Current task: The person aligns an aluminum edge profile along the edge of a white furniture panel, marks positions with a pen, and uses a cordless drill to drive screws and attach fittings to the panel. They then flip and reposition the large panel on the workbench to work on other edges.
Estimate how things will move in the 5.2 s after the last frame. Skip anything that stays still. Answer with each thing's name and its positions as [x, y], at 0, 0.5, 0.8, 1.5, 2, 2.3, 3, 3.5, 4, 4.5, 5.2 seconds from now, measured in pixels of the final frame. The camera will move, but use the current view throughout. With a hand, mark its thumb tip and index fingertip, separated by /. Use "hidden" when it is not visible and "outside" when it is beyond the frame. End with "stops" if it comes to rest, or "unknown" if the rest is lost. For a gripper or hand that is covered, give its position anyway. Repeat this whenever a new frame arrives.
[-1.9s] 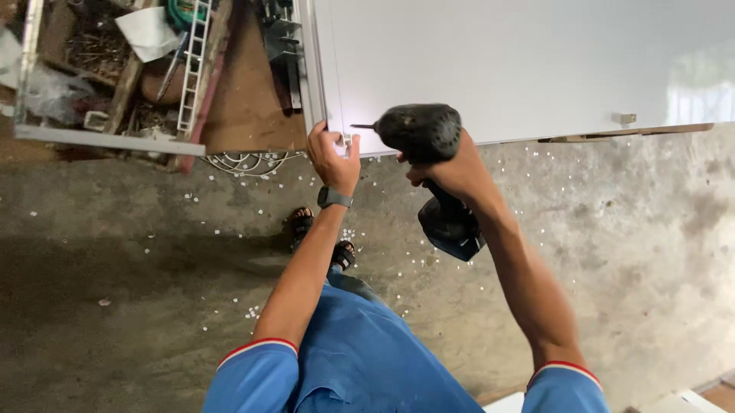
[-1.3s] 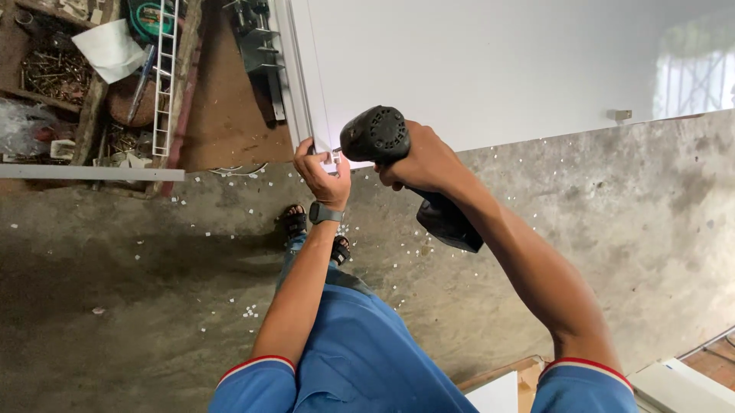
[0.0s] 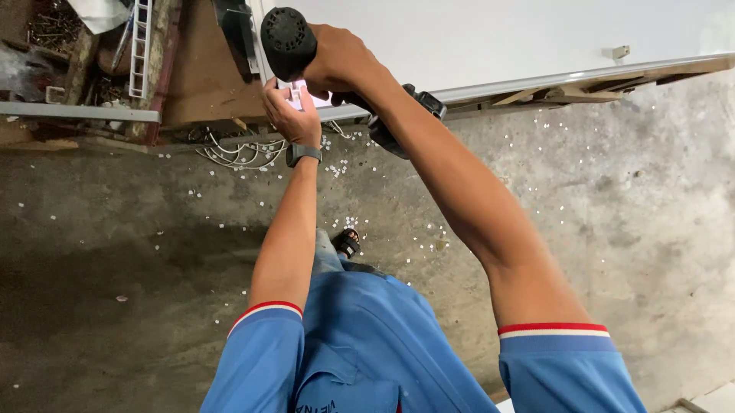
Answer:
black cordless drill: [339, 83] [332, 78] [334, 79] [340, 79] [343, 74] [338, 72] outside outside [107, 6] outside outside
left hand: [302, 86]/[289, 92] [297, 87]/[285, 90] [297, 84]/[285, 89] [301, 84]/[286, 91] [299, 83]/[285, 88] [301, 83]/[280, 82] [317, 71]/[304, 64] [180, 37]/[172, 33] outside outside outside
right hand: [304, 81]/[307, 57] [302, 82]/[294, 49] [314, 84]/[295, 43] [320, 87]/[304, 62] [320, 85]/[308, 66] [318, 81]/[308, 63] outside outside [93, 15]/outside [95, 4]/outside outside

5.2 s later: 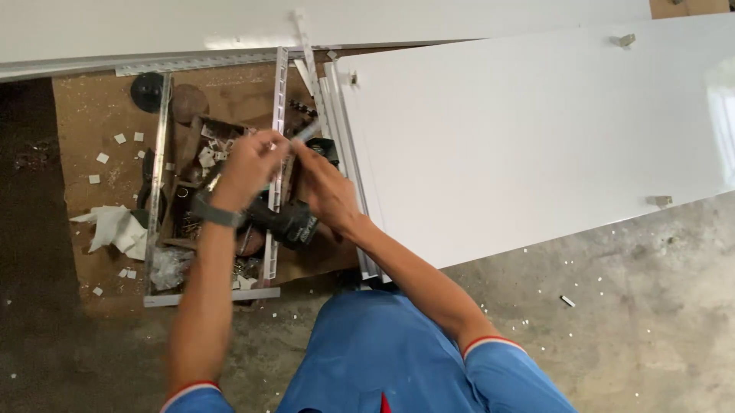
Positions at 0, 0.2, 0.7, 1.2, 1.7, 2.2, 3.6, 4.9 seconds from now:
slim light-blue and silver marking tool: [299, 138] [325, 165] [399, 148] [375, 129] [363, 119] [373, 113] [134, 178] [134, 178]
left hand: [283, 141]/[286, 153] [320, 180]/[325, 191] [235, 238]/[208, 223] [219, 262]/[196, 242] [215, 260]/[195, 243] [220, 246]/[198, 228] [206, 175]/[186, 163] [210, 180]/[201, 186]
right hand: [308, 179]/[302, 138] [327, 178]/[327, 153] [394, 139]/[388, 135] [361, 111]/[359, 113] [352, 102]/[348, 104] [352, 96]/[350, 99] [252, 278]/[256, 249] [364, 102]/[363, 108]

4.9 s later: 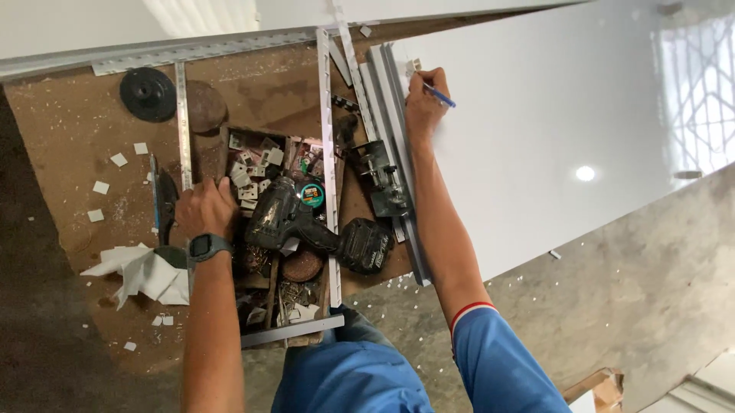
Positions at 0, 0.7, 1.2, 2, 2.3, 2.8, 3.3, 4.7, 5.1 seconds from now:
dark blue ballpoint pen: [436, 94] [433, 99] [485, 228] [451, 298] [450, 294] [450, 283] [595, 244] [611, 199] [609, 196]
left hand: [224, 178]/[210, 186] [222, 177]/[210, 188] [188, 176]/[177, 197] [175, 157]/[167, 166] [179, 158]/[170, 162] [168, 147]/[155, 160] [224, 85]/[198, 89] [283, 127]/[261, 113] [286, 122]/[266, 104]
right hand: [417, 74]/[417, 80] [415, 79]/[414, 86] [474, 203]/[473, 198] [449, 274]/[446, 278] [447, 270]/[444, 273] [441, 263]/[436, 266] [594, 224]/[595, 225] [606, 186]/[603, 187] [604, 182]/[600, 185]

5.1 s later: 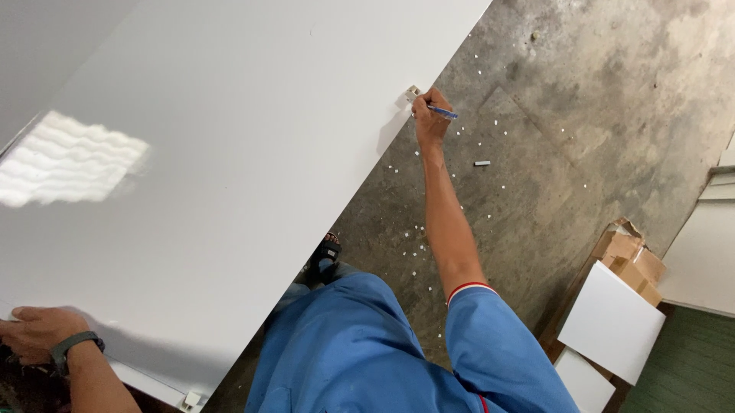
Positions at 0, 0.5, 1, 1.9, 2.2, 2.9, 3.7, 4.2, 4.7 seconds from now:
large glossy white panel with brackets: [247, 120] [247, 120] [247, 120] [247, 120] [247, 120] [247, 120] [332, 48] [286, 40] [274, 73]
dark blue ballpoint pen: [438, 110] [433, 112] [346, 0] outside outside outside [361, 99] [365, 151] [452, 144]
left hand: [13, 317]/outside [24, 308]/[22, 314] [85, 313]/[89, 318] [100, 310]/[103, 316] [93, 312]/[104, 318] [80, 315]/[81, 321] [221, 337]/[190, 334] [220, 353]/[208, 353] [309, 385]/[298, 361]
right hand: [421, 97]/[419, 105] [413, 88]/[413, 93] outside outside outside outside [384, 165]/[400, 152] [346, 152]/[345, 150] [438, 143]/[444, 131]

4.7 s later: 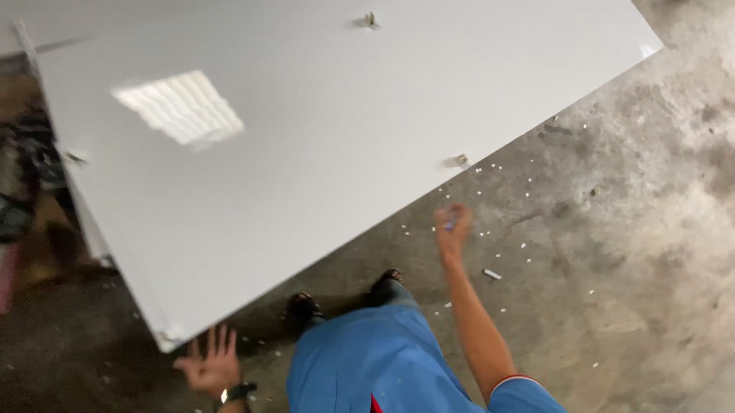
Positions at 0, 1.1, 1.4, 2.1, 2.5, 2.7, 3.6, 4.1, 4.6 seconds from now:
large glossy white panel with brackets: [350, 120] [259, 158] [221, 86] [286, 48] [309, 33] [284, 54] [265, 86] [305, 89] [304, 69]
dark blue ballpoint pen: [451, 221] hidden hidden hidden outside outside outside [601, 52] hidden
left hand: [177, 357]/[191, 336] outside [66, 225]/[54, 211] [420, 187]/[417, 186] [429, 165]/[420, 171] [417, 135]/[429, 144] [409, 144]/[422, 150] [383, 153]/[395, 162] [408, 173]/[390, 180]

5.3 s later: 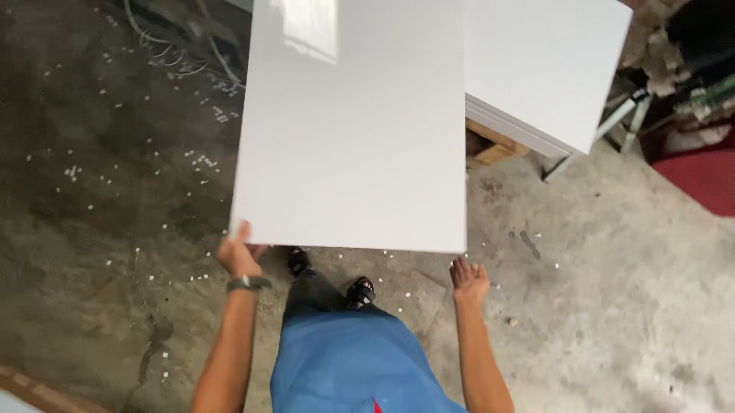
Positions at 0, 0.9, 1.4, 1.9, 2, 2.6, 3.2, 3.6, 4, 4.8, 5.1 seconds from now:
large glossy white panel with brackets: [356, 80] [365, 43] [416, 48] [423, 93] [428, 99] [421, 90] [404, 51] [438, 73] [461, 83] [438, 56] [456, 33]
dark blue ballpoint pen: hidden [350, 209] hidden hidden hidden [458, 249] [451, 222] [445, 221] [460, 210] [459, 232] hidden
left hand: [244, 223]/[244, 228] [240, 206]/[223, 203] [156, 146]/[141, 142] [122, 129]/[131, 141] [113, 121]/[121, 138] [89, 46]/[99, 56] outside outside outside outside outside
right hand: [483, 266]/[470, 262] [341, 197]/[338, 197] [463, 183]/[477, 192] [471, 195]/[465, 191] [461, 208]/[458, 204] [457, 231]/[455, 220] [451, 204]/[441, 197] [448, 203]/[438, 201] [463, 195]/[448, 194] [459, 202]/[454, 197] [437, 164]/[425, 170]

